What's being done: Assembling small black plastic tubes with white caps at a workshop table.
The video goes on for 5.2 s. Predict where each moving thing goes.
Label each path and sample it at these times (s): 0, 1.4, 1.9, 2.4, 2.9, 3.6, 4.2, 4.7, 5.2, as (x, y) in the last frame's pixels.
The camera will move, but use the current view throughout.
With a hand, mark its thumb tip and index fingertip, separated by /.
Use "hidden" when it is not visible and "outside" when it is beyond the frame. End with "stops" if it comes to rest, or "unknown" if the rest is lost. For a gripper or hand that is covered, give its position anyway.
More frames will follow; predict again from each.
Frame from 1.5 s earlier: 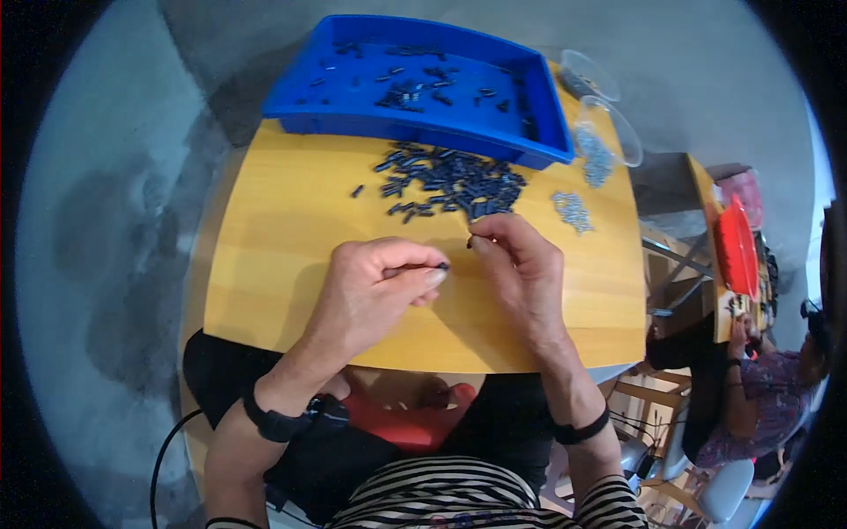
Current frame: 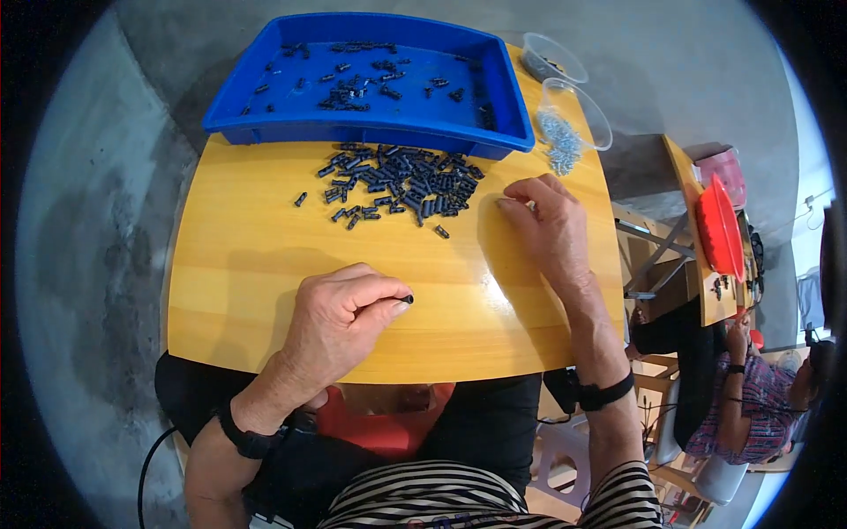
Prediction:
small black plastic tube: (408, 299) (409, 289) (406, 288) (406, 289) (403, 280) (361, 256) (363, 248) (385, 267) (388, 266)
small black plastic tube: (441, 231) (441, 231) (441, 231) (441, 231) (441, 231) (441, 231) (425, 243) (406, 256) (395, 252)
tiny silvery insert: (506, 200) (413, 283) hidden hidden hidden hidden hidden hidden hidden
left hand: (396, 305)/(399, 296) (395, 296)/(402, 286) (396, 294)/(401, 284) (396, 292)/(401, 282) (393, 287)/(399, 274) (360, 271)/(366, 260) (352, 256)/(359, 244) (377, 278)/(383, 265) (380, 279)/(388, 264)
right hand: (512, 203)/(516, 197) (420, 283)/(413, 230) (417, 273)/(403, 255) (407, 274)/(392, 263) (408, 267)/(386, 262) (471, 279)/(466, 262) (451, 225)/(453, 218) (413, 248)/(396, 240) (400, 252)/(389, 240)

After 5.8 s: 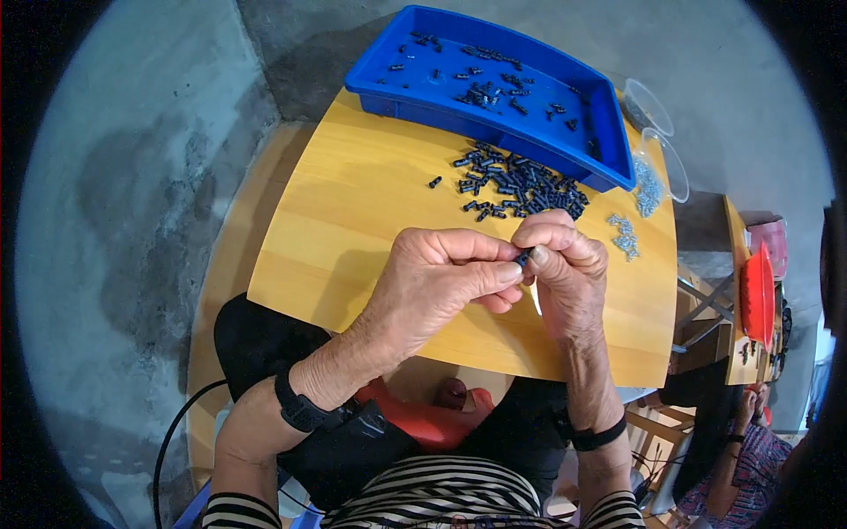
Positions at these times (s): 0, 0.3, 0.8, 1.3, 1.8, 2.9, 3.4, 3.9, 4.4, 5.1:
small black plastic tube: (520, 262) (516, 254) (505, 240) (505, 245) (511, 261) hidden hidden hidden hidden hidden
small black plastic tube: (527, 253) (521, 249) (509, 236) (507, 242) (515, 249) hidden hidden hidden hidden hidden
left hand: (516, 267)/(518, 262) (513, 262)/(516, 257) (498, 245)/(505, 237) (493, 254)/(499, 249) (497, 253)/(506, 259) (499, 279)/(481, 282) (478, 279)/(464, 283) (476, 285)/(468, 289) (472, 286)/(463, 285) (464, 287)/(459, 284)
right hand: (529, 252)/(519, 239) (517, 253)/(512, 238) (510, 247)/(506, 218) (491, 271)/(500, 224) (490, 274)/(505, 230) (498, 293)/(516, 278) (478, 297)/(504, 281) (471, 300)/(498, 286) stops

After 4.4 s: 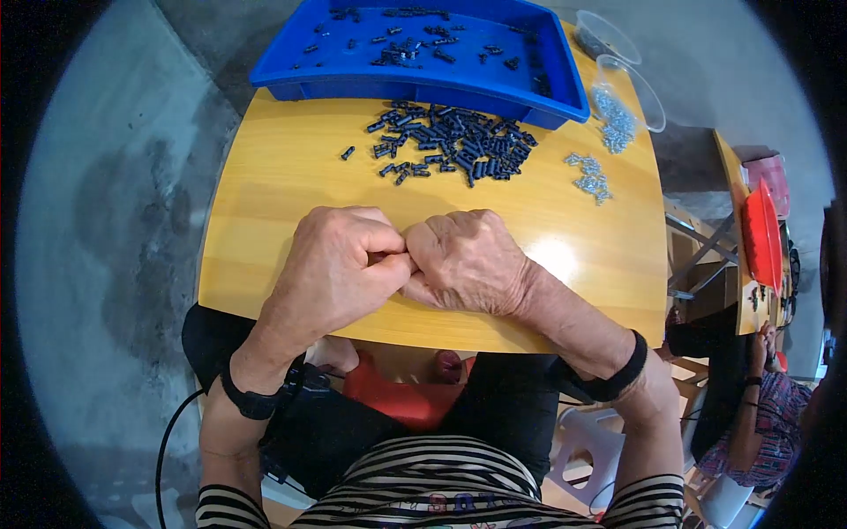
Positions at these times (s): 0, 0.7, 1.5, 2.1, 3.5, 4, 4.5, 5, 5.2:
left hand: (399, 256)/(390, 257) (392, 258)/(388, 256) (398, 257)/(400, 260) (404, 248)/(406, 255) (374, 172)/(376, 164) (361, 155)/(364, 148) (381, 159)/(384, 144) (376, 163)/(382, 149) (375, 164)/(381, 148)
right hand: (406, 272)/(431, 253) (404, 266)/(432, 251) (401, 286)/(418, 237) (403, 275)/(426, 228) (668, 337)/(670, 328) (628, 411)/(628, 397) (607, 420)/(605, 408) (565, 381)/(558, 370) (529, 225)/(524, 212)

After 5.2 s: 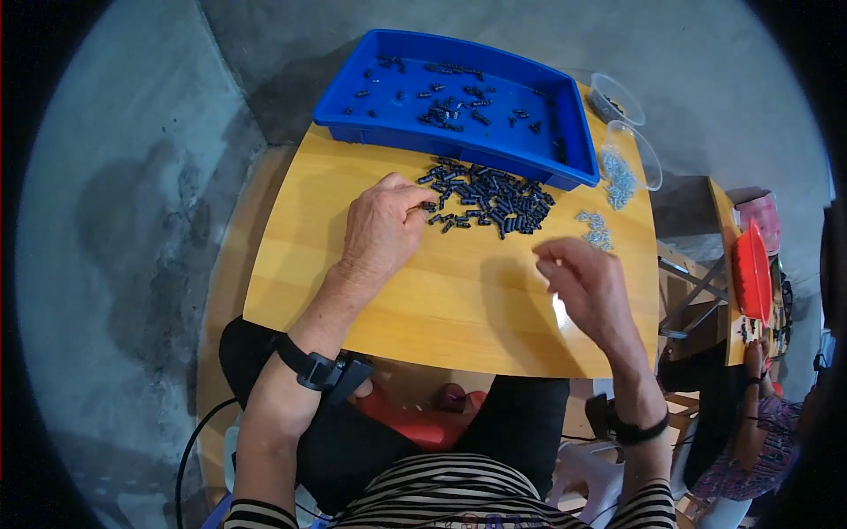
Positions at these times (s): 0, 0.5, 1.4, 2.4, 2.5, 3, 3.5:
small black plastic tube: hidden (514, 222) (510, 282) (523, 220) (508, 236) (486, 255) (479, 273)
left hand: (418, 211)/(425, 198) (431, 216)/(433, 207) (471, 263)/(476, 257) (474, 252)/(474, 246) (481, 248)/(479, 246) (473, 252)/(479, 253) (474, 274)/(477, 273)
right hand: (546, 271)/(543, 261) (517, 231)/(520, 219) (518, 277)/(519, 270) (526, 232)/(532, 219) (517, 243)/(520, 226) (495, 270)/(493, 242) (486, 275)/(483, 265)

